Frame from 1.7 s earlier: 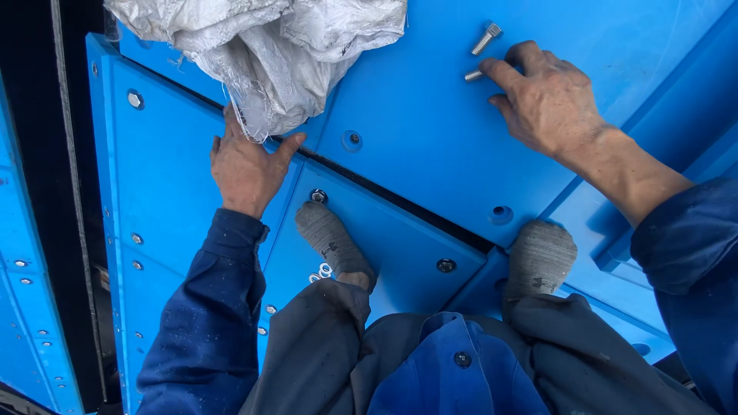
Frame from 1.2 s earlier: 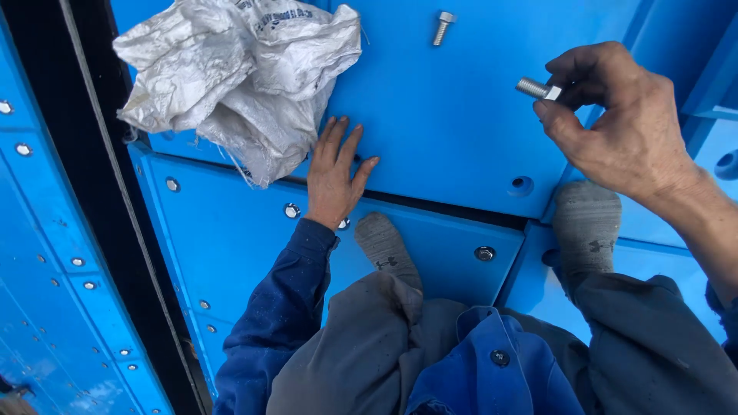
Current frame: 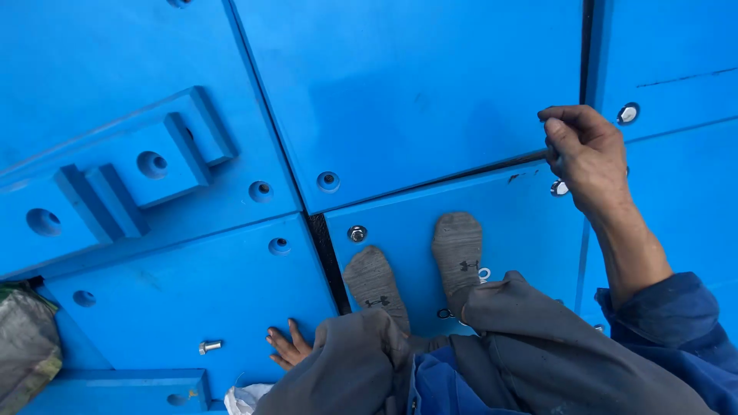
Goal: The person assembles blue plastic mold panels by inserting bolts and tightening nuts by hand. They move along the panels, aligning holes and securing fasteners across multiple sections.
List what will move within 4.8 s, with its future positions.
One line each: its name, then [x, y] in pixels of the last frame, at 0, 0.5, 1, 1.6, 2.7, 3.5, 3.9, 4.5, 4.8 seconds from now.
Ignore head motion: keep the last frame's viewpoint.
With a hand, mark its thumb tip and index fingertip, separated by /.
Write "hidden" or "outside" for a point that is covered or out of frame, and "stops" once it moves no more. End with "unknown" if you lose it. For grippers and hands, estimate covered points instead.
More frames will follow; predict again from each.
silver hex bolt: [551, 151] hidden hidden [620, 208] hidden [561, 263] [601, 199] [608, 142] [577, 128]
square blue plastic panel: [415, 69] [416, 50] [426, 57] [414, 60] [409, 69] stops
silver flat washer: hidden hidden hidden hidden hidden [551, 244] [580, 182] [566, 131] [566, 131]
left hand: [313, 323]/[285, 320] [360, 213]/[341, 192] [381, 211]/[361, 188] [380, 215]/[360, 192] [396, 211]/[394, 195] stops
right hand: [550, 120]/[537, 123] [555, 143]/[558, 128] [570, 151]/[569, 136] [598, 193]/[600, 193] [511, 258]/[517, 248] [543, 249]/[559, 246] [574, 185]/[580, 187] [590, 139]/[594, 132] [575, 136]/[586, 123]

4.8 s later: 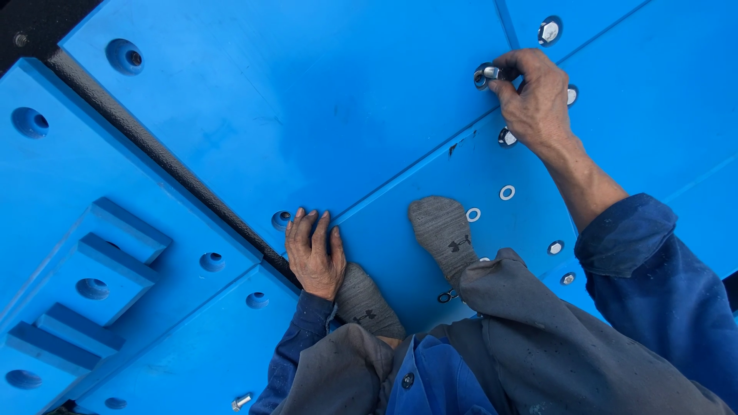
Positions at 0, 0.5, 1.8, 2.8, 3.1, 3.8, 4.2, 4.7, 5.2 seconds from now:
left hand: [336, 229]/[327, 215] [336, 229]/[328, 217] [333, 230]/[322, 217] [315, 235]/[295, 222] stops

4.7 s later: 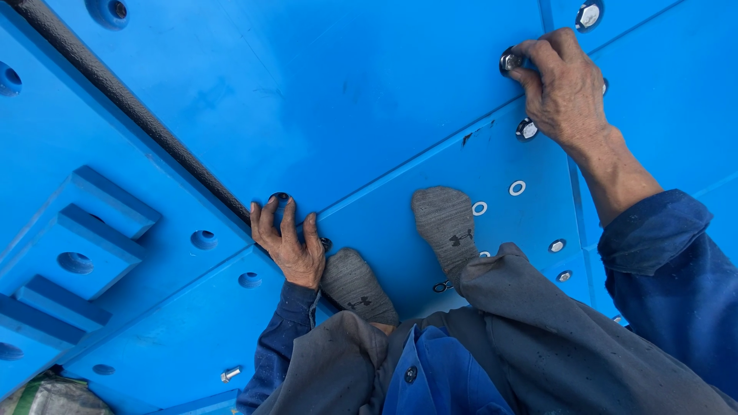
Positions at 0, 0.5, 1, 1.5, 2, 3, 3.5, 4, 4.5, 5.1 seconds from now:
silver flat washer: [518, 188] [518, 188] [518, 188] [518, 193] [522, 149] [291, 212] [292, 204] [291, 201] [290, 199] [286, 204]
left hand: [314, 215]/[295, 202] [313, 215]/[295, 202] [313, 215]/[294, 204] [310, 219]/[292, 206] [296, 230]/[282, 217] [265, 232]/[251, 219] [298, 220]/[289, 208] [304, 204]/[296, 199] [305, 210]/[297, 208] [284, 204]/[274, 207]
right hand: [510, 74]/[525, 57] [510, 73]/[522, 54] [513, 76]/[531, 59] [518, 201]/[529, 188] [513, 174]/[535, 155] [301, 204]/[306, 197] [464, 207]/[476, 194] [469, 273]/[473, 252] [488, 229]/[501, 216] [478, 216]/[485, 201]

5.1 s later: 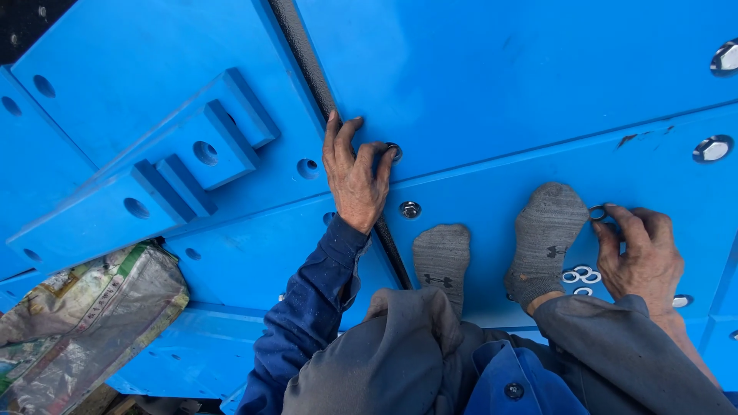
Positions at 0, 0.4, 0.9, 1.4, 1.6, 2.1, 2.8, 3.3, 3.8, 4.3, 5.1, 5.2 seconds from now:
silver flat washer: [596, 213] [608, 197] outside outside outside outside hidden hidden hidden hidden hidden hidden
silver flat washer: hidden hidden [606, 225] [606, 225] [606, 225] [606, 225] [606, 225] [619, 226] [490, 94] outside outside outside
bunch of silver washers: [581, 278] [581, 278] [581, 278] [581, 278] [581, 278] [581, 278] [581, 278] [587, 287] [554, 298] stops
left hand: [392, 151]/[382, 152] [368, 70]/[339, 40] [359, 28]/outside [362, 27]/outside [364, 27]/outside [368, 30]/outside [351, 23]/outside [610, 252]/[652, 237] [615, 216]/[652, 205] outside outside outside
right hand: [595, 230]/[611, 215] [608, 209]/[616, 196] outside outside outside outside [578, 285]/[628, 285] [612, 272]/[635, 273] [599, 267]/[619, 276] [591, 269]/[611, 268] [615, 280]/[640, 278] [614, 281]/[641, 278]

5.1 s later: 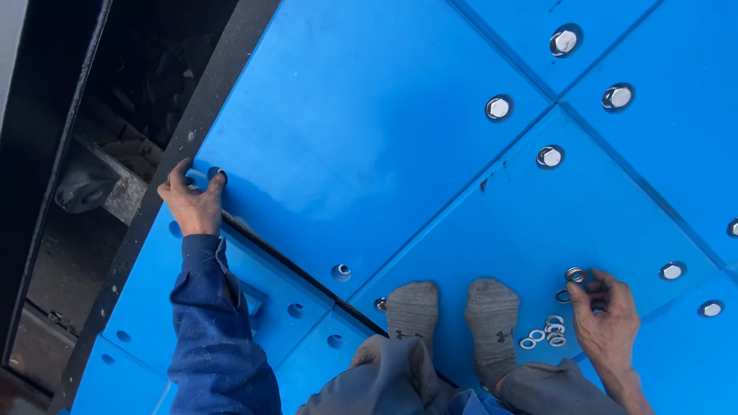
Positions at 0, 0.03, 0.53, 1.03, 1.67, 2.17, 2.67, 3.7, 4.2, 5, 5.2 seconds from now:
silver hex bolt: hidden hidden hidden hidden hidden hidden hidden outside [331, 290] outside outside
silver flat washer: [219, 175] [219, 177] hidden hidden [205, 162] stops
bunch of silver washers: [551, 330] [551, 330] [551, 330] [551, 330] [565, 289] [475, 205] [381, 117] [416, 76] stops
left hand: [222, 174]/[186, 158] [222, 176]/[187, 160] [207, 184]/[182, 169] unknown
right hand: [570, 287]/[594, 273] [570, 288]/[595, 273] [609, 317]/[648, 311] [570, 396]/outside [519, 300]/[577, 280] [425, 204]/[413, 158] [351, 133]/[333, 85] [340, 108]/[335, 107] [344, 288]/[333, 281] outside outside

